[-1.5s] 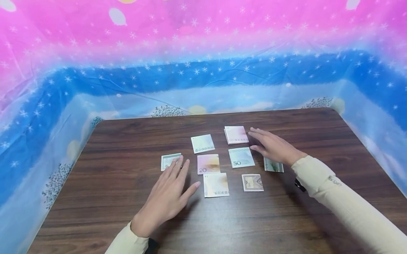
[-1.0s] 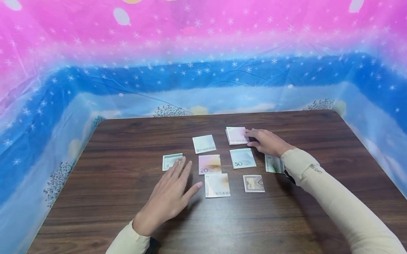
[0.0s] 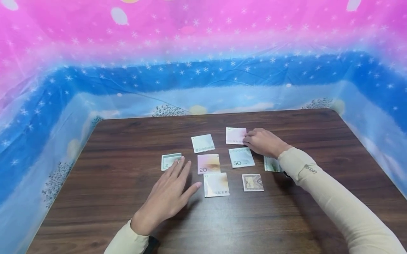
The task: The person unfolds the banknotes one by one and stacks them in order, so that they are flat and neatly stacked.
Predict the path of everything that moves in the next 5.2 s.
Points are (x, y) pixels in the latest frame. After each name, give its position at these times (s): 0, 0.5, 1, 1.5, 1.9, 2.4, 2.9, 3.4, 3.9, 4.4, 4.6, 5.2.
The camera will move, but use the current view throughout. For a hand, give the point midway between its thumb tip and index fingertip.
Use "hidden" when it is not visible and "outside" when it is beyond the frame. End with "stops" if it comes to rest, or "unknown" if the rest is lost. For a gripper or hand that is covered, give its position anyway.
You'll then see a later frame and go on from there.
pink 100 banknote: (237, 136) (238, 134) (237, 135) (233, 139) (232, 142) (229, 141) (228, 148) (224, 160) (222, 170) (224, 175) stops
right hand: (239, 142) (242, 141) (242, 142) (238, 143) (235, 145) (232, 144) (232, 144) (229, 151) (228, 157) (226, 167) (223, 171) (217, 177)

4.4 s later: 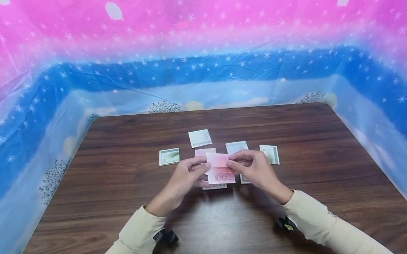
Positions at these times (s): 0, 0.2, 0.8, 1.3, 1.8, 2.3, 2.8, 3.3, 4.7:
pink 100 banknote: (221, 168) (220, 169) (219, 170) (218, 171) (221, 176) (224, 181) (225, 190) (224, 202) (223, 210)
left hand: (207, 162) (208, 163) (215, 165) (215, 166) (209, 168) (205, 174) (204, 181) (204, 193) (202, 198)
right hand: (223, 161) (219, 164) (214, 171) (213, 172) (226, 169) (230, 171) (233, 179) (233, 192) (236, 196)

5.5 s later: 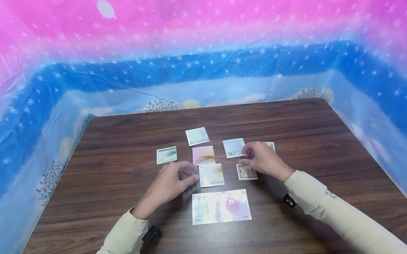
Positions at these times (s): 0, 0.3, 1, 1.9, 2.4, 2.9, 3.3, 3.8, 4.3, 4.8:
green 50 banknote: (235, 148) (235, 148) (234, 149) (235, 147) (231, 150) (224, 160) (220, 165) (219, 166) stops
left hand: (195, 172) (194, 170) (195, 171) (195, 168) (197, 161) (204, 161) (205, 162) (207, 162) (211, 162) (213, 163)
right hand: (236, 157) (236, 148) (233, 146) (236, 139) (233, 143) (228, 152) (224, 156) (222, 163) (215, 165) (212, 168)

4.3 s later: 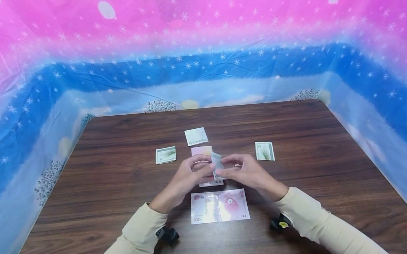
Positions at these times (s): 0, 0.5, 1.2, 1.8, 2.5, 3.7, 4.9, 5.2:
green 50 banknote: (218, 166) (216, 167) (217, 172) (221, 178) (220, 199) (219, 207) stops
left hand: (210, 162) (212, 163) (205, 164) (198, 171) (198, 191) (193, 175) (195, 149) (196, 149)
right hand: (214, 165) (211, 167) (219, 168) (229, 169) (232, 187) (230, 180) (209, 136) (211, 135)

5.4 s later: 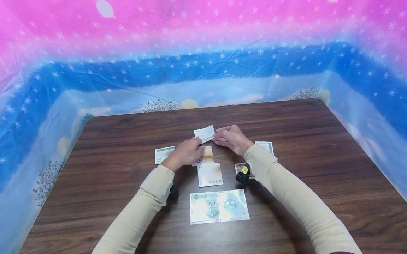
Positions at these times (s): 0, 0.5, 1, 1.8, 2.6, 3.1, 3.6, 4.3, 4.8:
green 50 banknote: (205, 134) (211, 134) (212, 138) (216, 149) (214, 161) (213, 163) (213, 164) (217, 169) (221, 175)
left hand: (199, 148) (204, 144) (203, 144) (206, 148) (201, 156) (203, 158) (209, 160) (202, 163) (199, 167)
right hand: (211, 134) (215, 134) (214, 137) (219, 145) (220, 154) (214, 161) (210, 165) (222, 165) (229, 167)

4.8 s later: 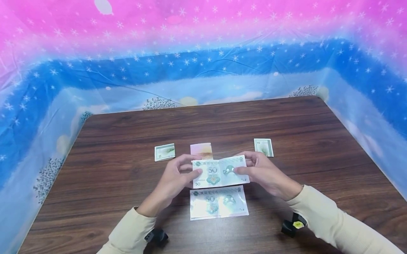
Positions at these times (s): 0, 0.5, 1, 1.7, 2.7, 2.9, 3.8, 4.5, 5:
green 50 banknote: (220, 172) (220, 184) (220, 199) stops
pale orange-brown banknote: (208, 177) (208, 177) (208, 177) (208, 177) (208, 177) (208, 177) (209, 172) (212, 169) (215, 163)
left hand: (198, 164) (197, 175) (198, 190) (197, 193) (196, 175) (199, 177) (200, 181) (199, 178) (201, 166)
right hand: (228, 164) (229, 175) (229, 187) (229, 189) (220, 169) (214, 166) (213, 164) (217, 159) (219, 157)

